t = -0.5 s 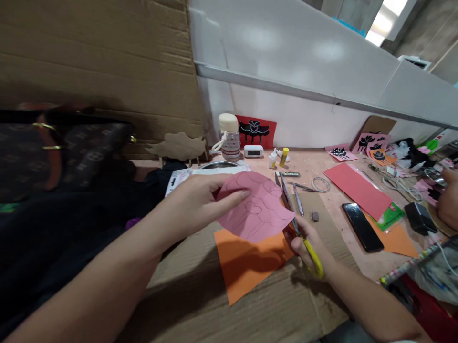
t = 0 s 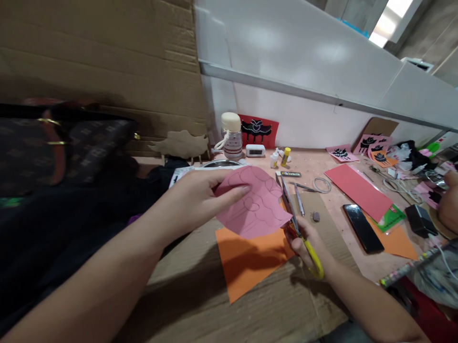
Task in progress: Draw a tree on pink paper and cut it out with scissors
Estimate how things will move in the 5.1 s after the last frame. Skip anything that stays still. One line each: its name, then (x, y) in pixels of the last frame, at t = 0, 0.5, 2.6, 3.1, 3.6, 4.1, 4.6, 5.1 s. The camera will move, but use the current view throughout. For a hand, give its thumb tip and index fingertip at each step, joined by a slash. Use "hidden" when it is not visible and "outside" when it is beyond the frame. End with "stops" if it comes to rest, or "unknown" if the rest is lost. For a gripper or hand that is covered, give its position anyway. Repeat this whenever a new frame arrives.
pink paper with tree drawing: hidden (251, 207) hidden hidden (236, 203) stops
right hand: (292, 244)/(282, 230) (289, 244)/(279, 231) (285, 251)/(277, 234) (285, 253)/(277, 235) (283, 254)/(276, 237) (278, 256)/(278, 238) (273, 258)/(277, 238) (276, 252)/(278, 237)

